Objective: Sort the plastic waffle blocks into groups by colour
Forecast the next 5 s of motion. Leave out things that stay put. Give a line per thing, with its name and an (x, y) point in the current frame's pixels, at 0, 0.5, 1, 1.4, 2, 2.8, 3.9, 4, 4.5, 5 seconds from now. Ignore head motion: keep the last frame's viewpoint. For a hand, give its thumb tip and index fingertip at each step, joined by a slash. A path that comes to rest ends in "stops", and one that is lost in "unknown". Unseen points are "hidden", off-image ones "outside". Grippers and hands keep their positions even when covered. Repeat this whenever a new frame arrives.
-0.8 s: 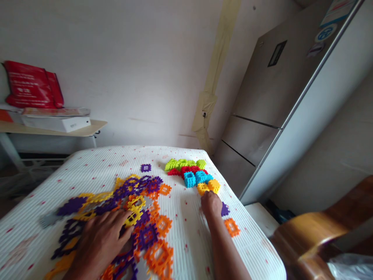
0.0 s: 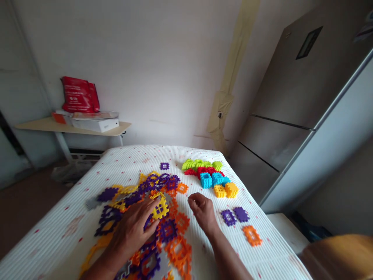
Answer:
yellow window-pattern waffle block: (160, 207) (161, 213) (154, 214) (169, 202) (219, 188) stops
yellow window-pattern waffle block: hidden hidden hidden hidden hidden hidden hidden hidden (133, 189) (149, 194)
left hand: (153, 216)/(160, 200) (154, 217)/(161, 205) (149, 211)/(149, 201) (150, 212)/(149, 200) (148, 213)/(149, 208) (148, 213)/(151, 208) (132, 189)/(131, 182) (134, 189)/(132, 181) (129, 189)/(130, 192) (140, 198)/(141, 197)
right hand: (190, 200)/(188, 203) (165, 212)/(165, 208) (157, 228)/(158, 205) (174, 214)/(173, 197) (221, 192)/(222, 191) (221, 193)/(219, 191) (188, 201)/(185, 207) (188, 201)/(185, 207) (188, 202)/(185, 206) (188, 203)/(184, 204)

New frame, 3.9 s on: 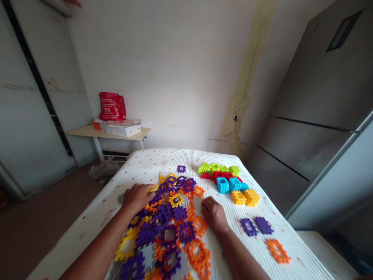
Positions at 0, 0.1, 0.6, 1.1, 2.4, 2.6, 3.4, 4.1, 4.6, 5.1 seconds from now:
yellow window-pattern waffle block: hidden hidden (155, 189) (170, 194) (212, 193) (237, 193) stops
left hand: (154, 189)/(153, 182) (156, 189)/(154, 181) (151, 189)/(152, 191) (162, 198)/(162, 197) (182, 217)/(189, 211) (180, 215)/(185, 209) (178, 214)/(182, 210) (176, 215)/(183, 211) (165, 186)/(169, 185) (173, 183)/(171, 178)
right hand: (205, 205)/(202, 211) (205, 205)/(202, 210) (205, 206)/(202, 209) (205, 207)/(201, 207) (212, 202)/(213, 191) (237, 197)/(239, 191) (240, 199)/(239, 196) (238, 198)/(237, 194) (216, 200)/(213, 197) (215, 203)/(210, 204)

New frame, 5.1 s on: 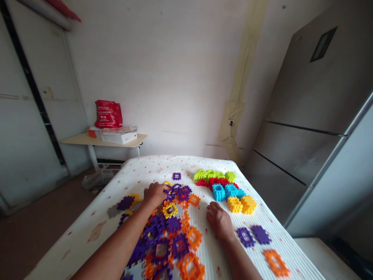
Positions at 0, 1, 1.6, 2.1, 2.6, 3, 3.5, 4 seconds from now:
yellow window-pattern waffle block: hidden hidden (165, 192) (163, 205) (164, 215) (164, 215) (163, 218) (173, 216)
right hand: (211, 211)/(206, 213) (210, 212)/(207, 216) (210, 212)/(207, 217) (209, 212)/(207, 216) (209, 213)/(206, 216) (210, 213)/(206, 216) (207, 214)/(204, 213) (179, 230)/(180, 209)

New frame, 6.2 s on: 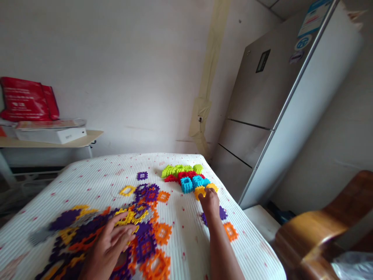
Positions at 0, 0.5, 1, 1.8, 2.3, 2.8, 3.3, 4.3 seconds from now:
yellow arched-window waffle block: (125, 216) (125, 216) (122, 219) (121, 215) (120, 217) (129, 224) (134, 235) (200, 190)
left hand: (132, 225)/(126, 216) (127, 223)/(125, 215) (116, 228)/(122, 215) (112, 224)/(121, 214) (109, 223)/(112, 210) (117, 227)/(122, 227) (122, 234)/(129, 233) (124, 229)/(127, 221)
right hand: (203, 194)/(203, 192) (202, 192)/(203, 189) (182, 198)/(178, 199) (173, 204)/(169, 208) (169, 209)/(165, 213) (160, 216)/(157, 215) (143, 245)/(144, 224) (204, 193)/(204, 190)

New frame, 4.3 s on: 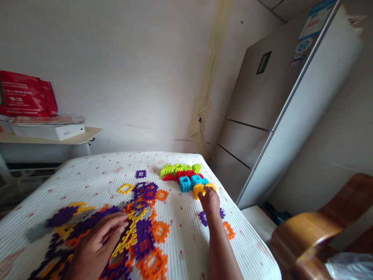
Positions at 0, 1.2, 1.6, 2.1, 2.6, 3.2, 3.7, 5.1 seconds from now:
yellow open-frame waffle block: (138, 213) (138, 213) (138, 212) (146, 213) (174, 207) (182, 203) (186, 198) (187, 197)
left hand: (122, 227)/(125, 219) (135, 238)/(144, 224) (134, 239)/(142, 217) (136, 240)/(141, 211) (134, 239)/(141, 217) (134, 239)/(141, 221) stops
right hand: (202, 193)/(203, 190) (182, 196)/(179, 194) (178, 198)/(174, 198) (143, 227)/(150, 203) (179, 213)/(172, 200) (176, 218)/(177, 209) (178, 212)/(181, 203) (180, 211)/(180, 210)

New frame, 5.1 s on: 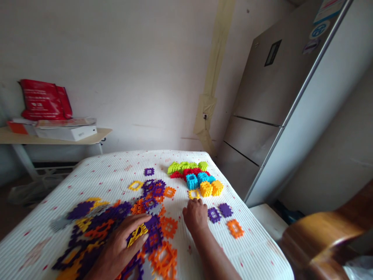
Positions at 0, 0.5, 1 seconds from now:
left hand: (145, 232)/(150, 218) (145, 232)/(150, 218) (139, 224)/(147, 217)

